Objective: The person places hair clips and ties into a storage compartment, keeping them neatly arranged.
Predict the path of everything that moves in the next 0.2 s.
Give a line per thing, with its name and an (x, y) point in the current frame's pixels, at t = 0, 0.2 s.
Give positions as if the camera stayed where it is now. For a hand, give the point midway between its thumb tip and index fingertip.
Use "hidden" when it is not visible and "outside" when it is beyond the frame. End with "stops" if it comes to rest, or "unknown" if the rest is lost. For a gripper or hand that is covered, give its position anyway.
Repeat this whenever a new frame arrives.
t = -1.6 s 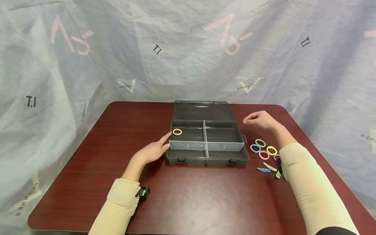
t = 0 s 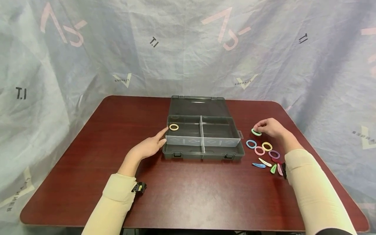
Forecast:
green hair tie: (256, 133) (252, 125)
right hand: (256, 129) (252, 122)

